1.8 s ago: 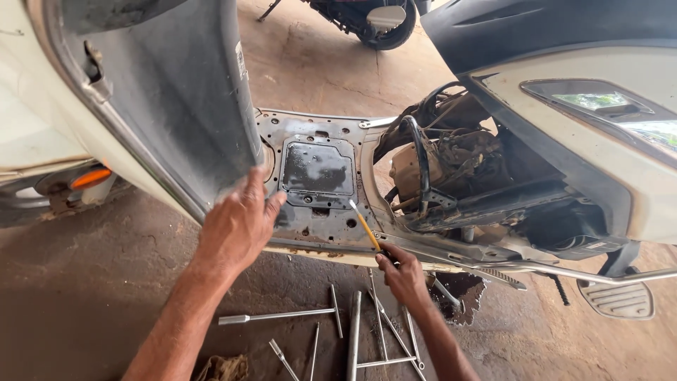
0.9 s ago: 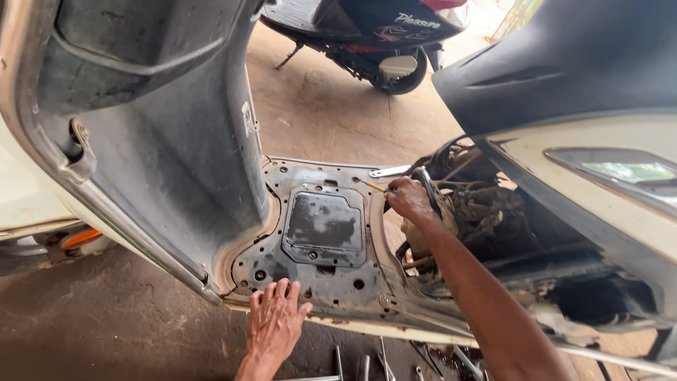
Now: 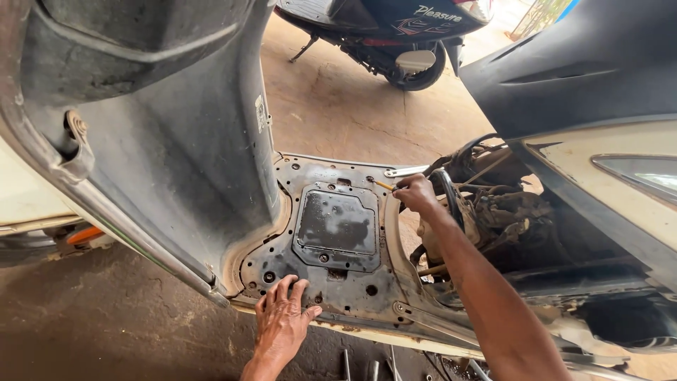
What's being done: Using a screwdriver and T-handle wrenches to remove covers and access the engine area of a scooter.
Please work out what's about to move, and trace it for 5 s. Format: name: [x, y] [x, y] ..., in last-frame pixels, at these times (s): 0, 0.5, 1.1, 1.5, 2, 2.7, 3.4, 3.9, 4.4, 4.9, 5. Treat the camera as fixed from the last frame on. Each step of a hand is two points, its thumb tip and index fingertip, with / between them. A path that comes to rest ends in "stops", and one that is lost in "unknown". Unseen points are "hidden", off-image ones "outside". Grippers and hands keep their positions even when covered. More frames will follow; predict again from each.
yellow-shafted screwdriver: [389, 187] [386, 186] [387, 187] [385, 199] [386, 181] [384, 193] [398, 190] [379, 185] [388, 193] [334, 188] [321, 186]
right hand: [392, 194]/[394, 186] [398, 188]/[394, 182] [392, 189]/[393, 191] [389, 206]/[385, 206] [398, 177]/[401, 179] [390, 201]/[389, 200] [402, 191]/[399, 194] [387, 194]/[387, 197] [394, 202]/[394, 195] [339, 194]/[339, 188] [330, 193]/[331, 188]

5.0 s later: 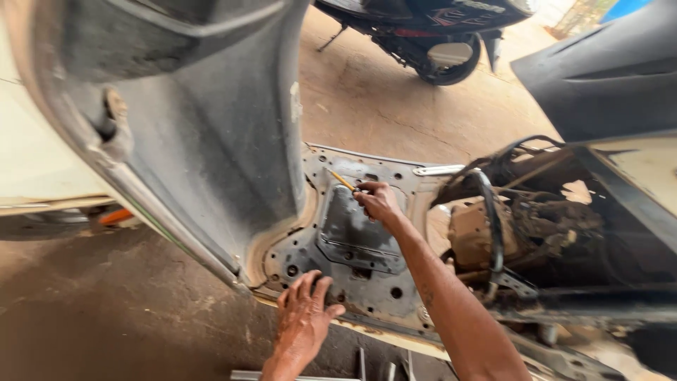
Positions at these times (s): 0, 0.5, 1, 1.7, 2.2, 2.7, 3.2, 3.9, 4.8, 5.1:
yellow-shafted screwdriver: [348, 185] [402, 189] [382, 179] [381, 176] [372, 179] [390, 213] [418, 342] [426, 379] outside [487, 335]
left hand: [342, 308]/[328, 278] [343, 313]/[332, 279] [344, 310]/[334, 279] [345, 306]/[334, 274] [347, 307]/[336, 275] [341, 308]/[329, 274] [336, 309]/[324, 278] outside/[357, 356] outside outside
right hand: [358, 194]/[358, 188] [395, 193]/[397, 195] [391, 184]/[392, 189] [386, 173]/[384, 181] [381, 185]/[380, 187] [392, 226]/[388, 232] outside/[440, 360] outside outside [503, 352]/[498, 338]

